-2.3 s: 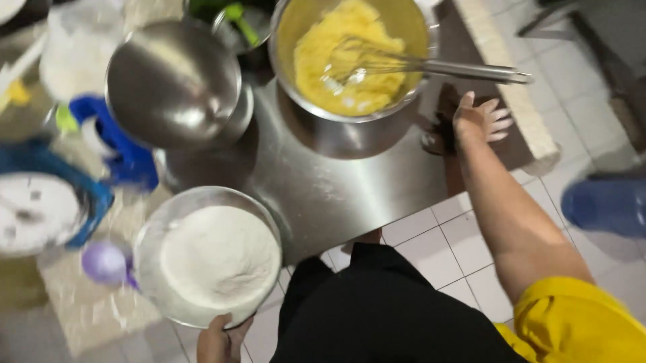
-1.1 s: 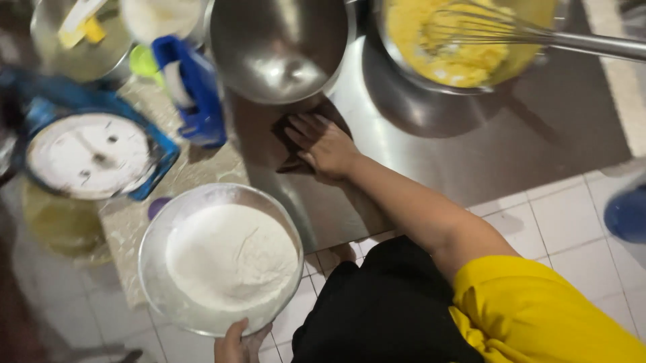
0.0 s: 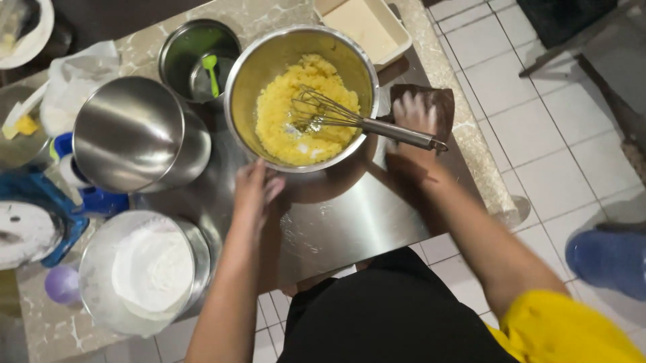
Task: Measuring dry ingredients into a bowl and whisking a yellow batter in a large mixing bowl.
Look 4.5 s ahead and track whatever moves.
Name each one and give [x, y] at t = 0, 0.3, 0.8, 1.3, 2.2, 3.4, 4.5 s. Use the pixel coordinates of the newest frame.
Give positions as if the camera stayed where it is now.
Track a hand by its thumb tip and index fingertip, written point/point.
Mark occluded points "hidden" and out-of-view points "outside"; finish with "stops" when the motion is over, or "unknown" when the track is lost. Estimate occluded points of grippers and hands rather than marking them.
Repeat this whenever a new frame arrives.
large mixing bowl of yellow batter: [302, 99] [305, 120] [321, 172] [321, 175] [323, 182] [324, 180] [326, 177]
steel whisk: [361, 123] [361, 123] [342, 183] [335, 148] [392, 163] [358, 116] [291, 158]
left hand: [265, 164]/[260, 165] [295, 183]/[282, 181] [276, 217]/[257, 202] [272, 223]/[261, 200] [280, 209]/[267, 200] [279, 222]/[265, 199] [270, 205]/[256, 195]
right hand: [386, 138]/[395, 100] [373, 128]/[387, 106] [308, 181]/[320, 200] [317, 137]/[318, 154] [347, 159]/[355, 176] [323, 116]/[333, 128] [262, 166]/[273, 167]

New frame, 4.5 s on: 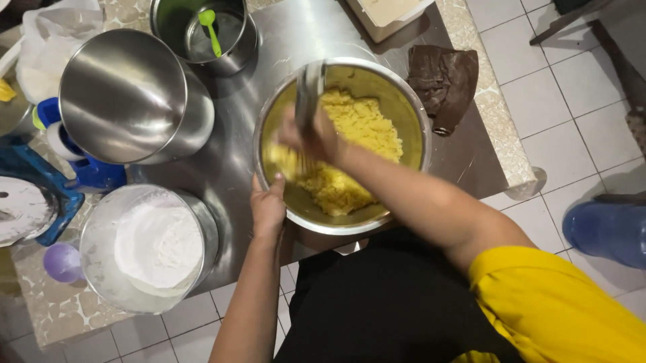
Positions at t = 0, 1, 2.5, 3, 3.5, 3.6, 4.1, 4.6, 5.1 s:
steel whisk: [305, 126] [383, 109] [397, 138] [391, 158] [368, 143] [380, 129] [404, 161] [427, 161] [418, 167]
left hand: [284, 176]/[267, 166] [286, 178]/[269, 165] [288, 180]/[274, 169] [285, 179]/[274, 169] [287, 177]/[275, 168] [286, 176]/[274, 168] [287, 174]/[276, 165] [284, 174]/[273, 163] [276, 173]/[254, 162]
right hand: [277, 133]/[289, 134] [355, 112]/[369, 128] [360, 144]/[378, 162] [362, 157]/[375, 165] [344, 136]/[356, 147] [351, 135]/[366, 147] [361, 167]/[373, 175] [399, 168]/[413, 180] [399, 166]/[424, 121]

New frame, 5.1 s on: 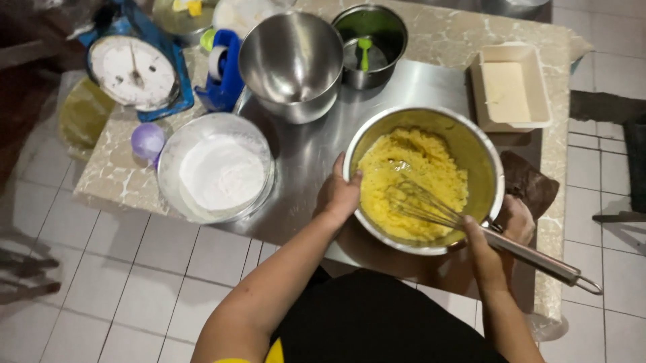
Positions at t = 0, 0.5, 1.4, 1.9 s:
large mixing bowl of yellow batter: [424, 180] [437, 177] [435, 167] [445, 148]
steel whisk: [479, 232] [478, 206] stops
left hand: [360, 171]/[345, 154] [283, 198]/[303, 208] [289, 151]/[275, 130] [299, 116]/[300, 102]
right hand: [467, 221]/[505, 200] [461, 233]/[443, 246] [418, 223]/[414, 232] [436, 219]/[424, 224]

